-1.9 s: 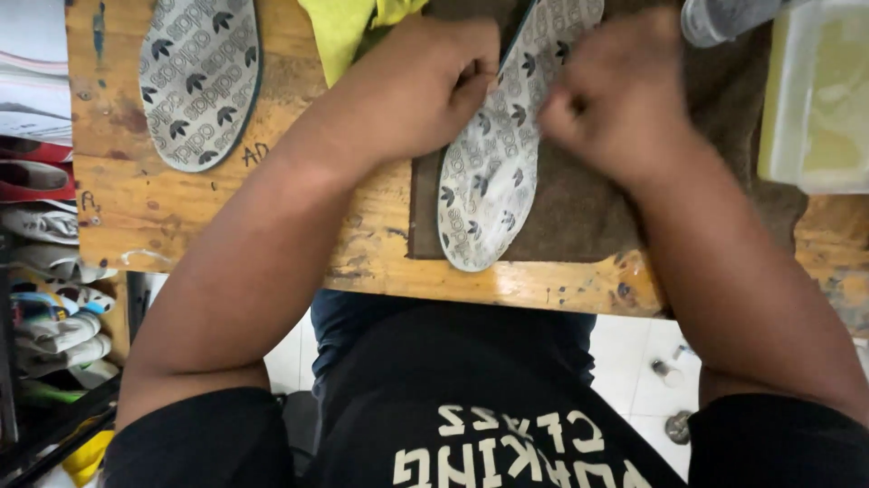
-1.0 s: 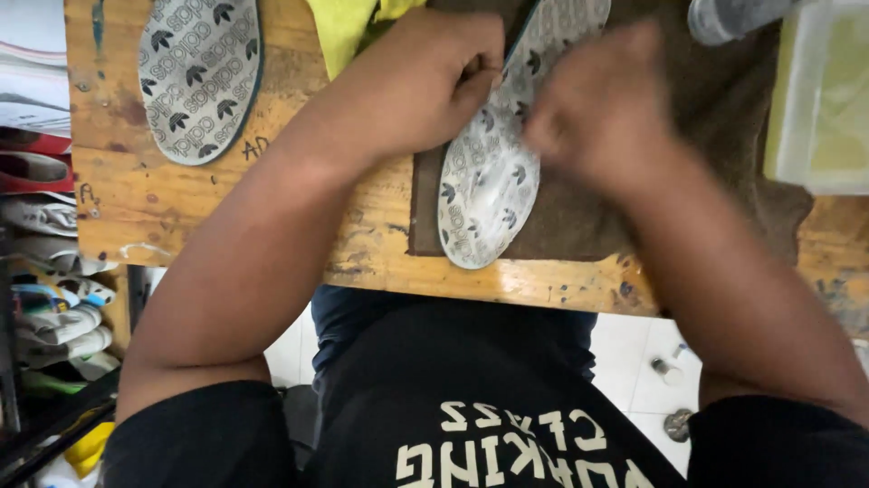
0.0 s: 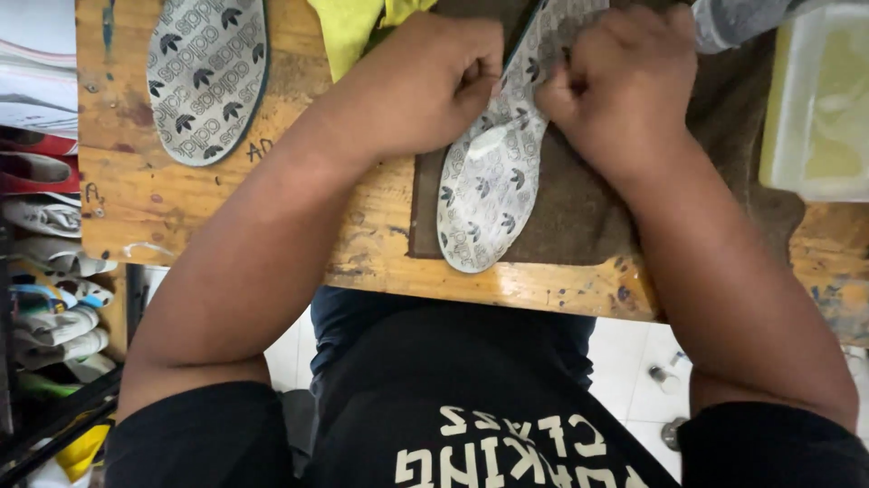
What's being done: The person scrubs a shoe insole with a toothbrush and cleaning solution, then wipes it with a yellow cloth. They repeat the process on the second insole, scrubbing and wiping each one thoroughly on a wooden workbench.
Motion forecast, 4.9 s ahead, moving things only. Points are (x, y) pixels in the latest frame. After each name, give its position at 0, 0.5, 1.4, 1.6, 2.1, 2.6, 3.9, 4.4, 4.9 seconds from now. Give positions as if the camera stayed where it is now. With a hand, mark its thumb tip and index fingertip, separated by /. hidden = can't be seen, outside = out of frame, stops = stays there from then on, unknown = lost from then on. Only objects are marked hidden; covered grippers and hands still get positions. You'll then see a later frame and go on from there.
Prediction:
clear toothbrush with white bristles: (539, 110) (534, 101) (540, 113) (516, 153) (511, 157) (516, 142) (483, 187) (495, 201) (500, 208)
right hand: (570, 73)/(596, 83) (564, 70)/(590, 80) (580, 81)/(593, 96) (550, 118)/(562, 154) (556, 128)/(551, 158) (547, 105)/(563, 131) (517, 147)/(509, 183) (513, 159)/(522, 188) (522, 165)/(536, 190)

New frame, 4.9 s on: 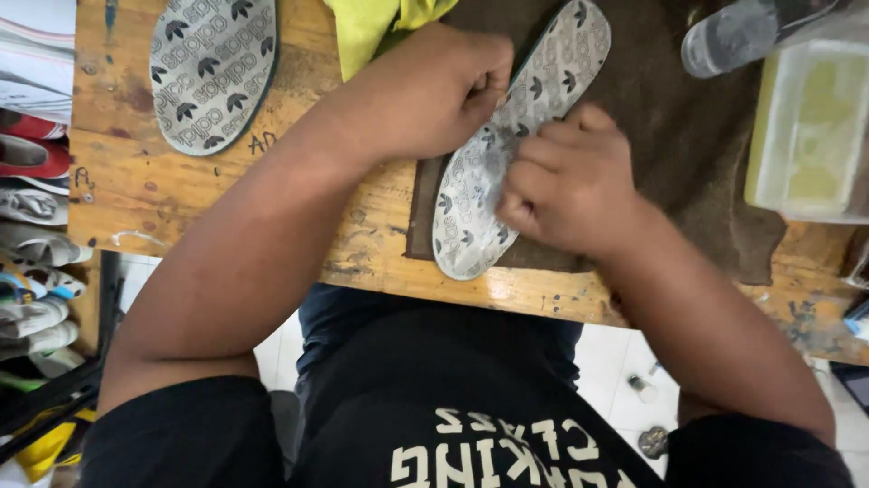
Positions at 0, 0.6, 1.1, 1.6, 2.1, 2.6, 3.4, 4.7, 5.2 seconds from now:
gray Adidas-print insole: (508, 136) (513, 134) (516, 133) (515, 134) (514, 135) (511, 135) (508, 134) (502, 116) (502, 116)
clear toothbrush with white bristles: (505, 214) (548, 150) (558, 155) (557, 158) (556, 171) (532, 186) (512, 233) (650, 43) (660, 48)
yellow cloth: (372, 24) hidden hidden hidden hidden hidden hidden outside outside
left hand: (485, 94)/(485, 104) (492, 90)/(487, 102) (494, 91)/(487, 102) (490, 91)/(486, 101) (486, 93)/(489, 109) (482, 91)/(485, 104) (489, 96)/(490, 105) outside outside
right hand: (528, 173)/(541, 197) (580, 103)/(606, 124) (590, 105)/(604, 128) (581, 106)/(600, 132) (578, 119)/(601, 144) (568, 151)/(570, 173) (501, 178)/(524, 204) (652, 68)/(668, 46) (635, 81)/(666, 71)

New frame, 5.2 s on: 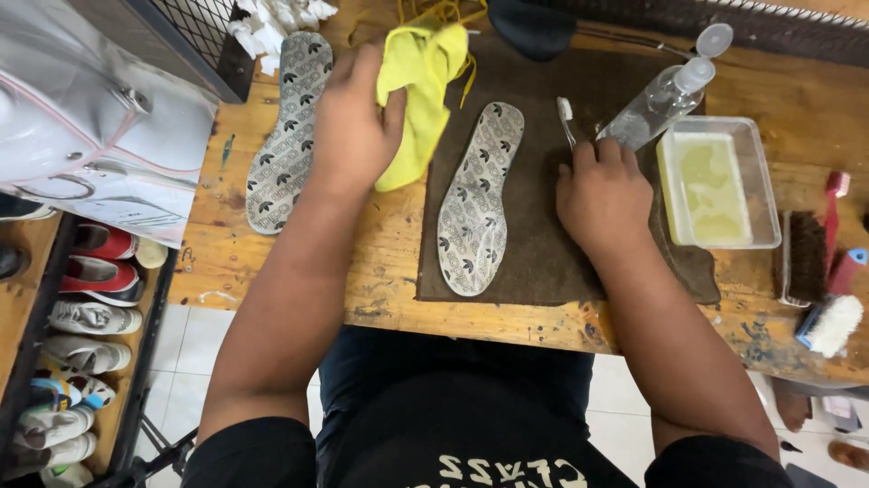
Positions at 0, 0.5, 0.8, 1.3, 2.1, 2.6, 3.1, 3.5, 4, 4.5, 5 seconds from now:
yellow cloth: (415, 98) (537, 176) (526, 180) (477, 204) (467, 324) (494, 196) (454, 286) (453, 372) (478, 201) (455, 317) (474, 341)
left hand: (392, 90)/(385, 52) (536, 207)/(531, 164) (458, 139)/(479, 123) (484, 156)/(477, 105) (486, 152)/(481, 104) (477, 157)/(482, 104) (485, 151)/(478, 103) stops
right hand: (567, 170)/(585, 162) (520, 198)/(586, 126) (542, 191)/(547, 135) (485, 233)/(460, 186) (467, 335)/(445, 322) (501, 205)/(506, 155) (466, 294)/(434, 281) (459, 379)/(432, 368) (501, 223)/(474, 172) (461, 328)/(448, 310) (494, 365)/(450, 318)

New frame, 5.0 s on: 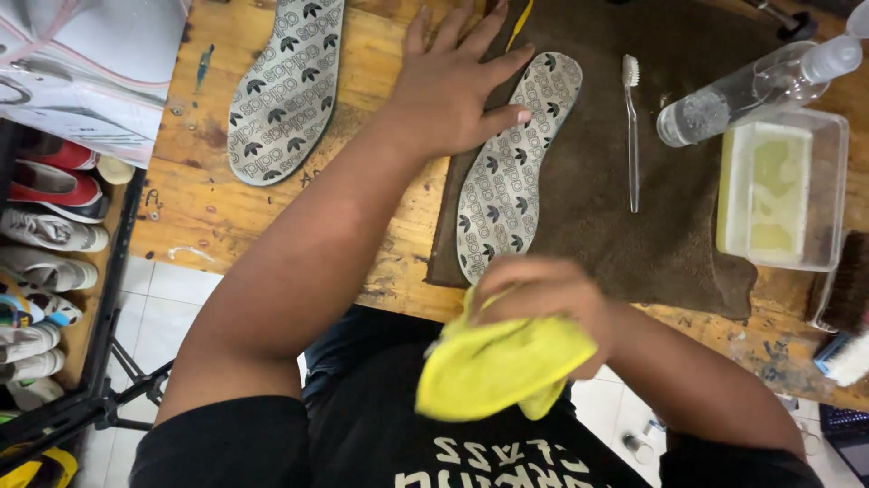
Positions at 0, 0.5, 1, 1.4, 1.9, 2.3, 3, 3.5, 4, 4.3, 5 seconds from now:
gray Adidas-print insole: (512, 167) (527, 185) (527, 185) (527, 185) (526, 178) (545, 161) (759, 156) (739, 177) (625, 68) (599, 72) (605, 69)
yellow cloth: (500, 355) (649, 156) (533, 128) (424, 107) (445, 129) (444, 131) (423, 165) stops
left hand: (528, 113)/(531, 48) (565, 159)/(599, 73) (539, 109)/(565, 92) (439, 74)/outside (482, 107)/(424, 52) (510, 91)/(488, 31) (551, 149)/(557, 75) (546, 142)/(561, 105) (455, 22)/outside (450, 5)/outside (527, 88)/(527, 66)
right hand: (526, 395)/(474, 325) (643, 164)/(714, 146) (603, 236)/(629, 149) (562, 176)/(576, 156) (519, 204)/(552, 146) (539, 189)/(589, 115) (617, 168)/(610, 174) (618, 171)/(610, 172) (676, 150)/(682, 146) (604, 173)/(616, 169) (620, 167)/(631, 163)

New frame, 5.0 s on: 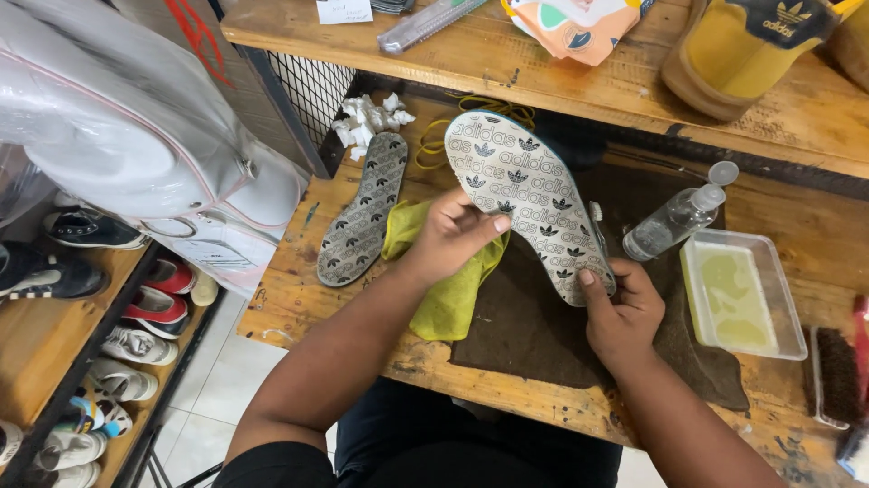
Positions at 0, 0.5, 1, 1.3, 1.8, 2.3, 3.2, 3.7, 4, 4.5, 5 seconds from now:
gray Adidas-print insole: (534, 203) (502, 183) (465, 164) (475, 169) (486, 175) (490, 180) (549, 255) (559, 295) (543, 295) stops
clear toothbrush with white bristles: (603, 247) (603, 247) (603, 247) (603, 247) (603, 247) (603, 247) (606, 247) (618, 240) (644, 248) (767, 307) (750, 317)
left hand: (508, 218)/(506, 207) (485, 216)/(489, 207) (457, 188)/(458, 179) (464, 198)/(465, 188) (471, 206)/(471, 203) (472, 208)/(472, 208) (514, 256)/(503, 262) (523, 288)/(535, 295) (519, 282)/(528, 290) (534, 286)/(513, 286) (533, 287)/(531, 273)
right hand: (589, 272)/(597, 269) (581, 285)/(591, 264) (550, 291)/(552, 268) (542, 294)/(539, 274) (541, 295)/(538, 279) (552, 284)/(553, 271) (603, 278)/(618, 268) (622, 266)/(626, 238) (664, 275)/(664, 253) (799, 340)/(790, 322) (762, 337)/(757, 326)

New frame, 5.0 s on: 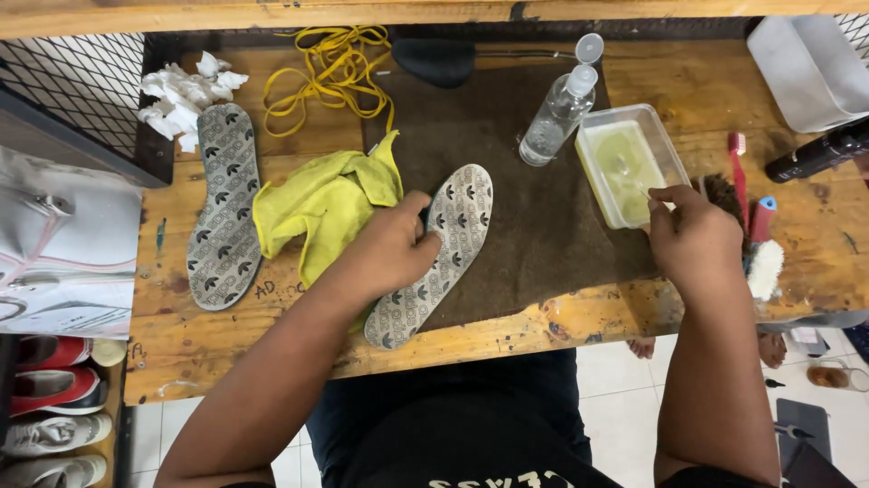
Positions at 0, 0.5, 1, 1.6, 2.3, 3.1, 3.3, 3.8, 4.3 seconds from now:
clear toothbrush with white bristles: (646, 191) (574, 199) (496, 200) (491, 194) (494, 196) (499, 190) (496, 191) (492, 198) (475, 212)
left hand: (437, 237)/(432, 221) (437, 251)/(432, 202) (431, 254)/(421, 206) stops
right hand: (660, 207)/(654, 197) (595, 221)/(590, 201) (511, 218)/(499, 197) (509, 206)/(490, 195) (504, 212)/(487, 198) (509, 202)/(497, 191) (507, 209)/(494, 193) (500, 218)/(486, 203) (490, 227)/(471, 216)

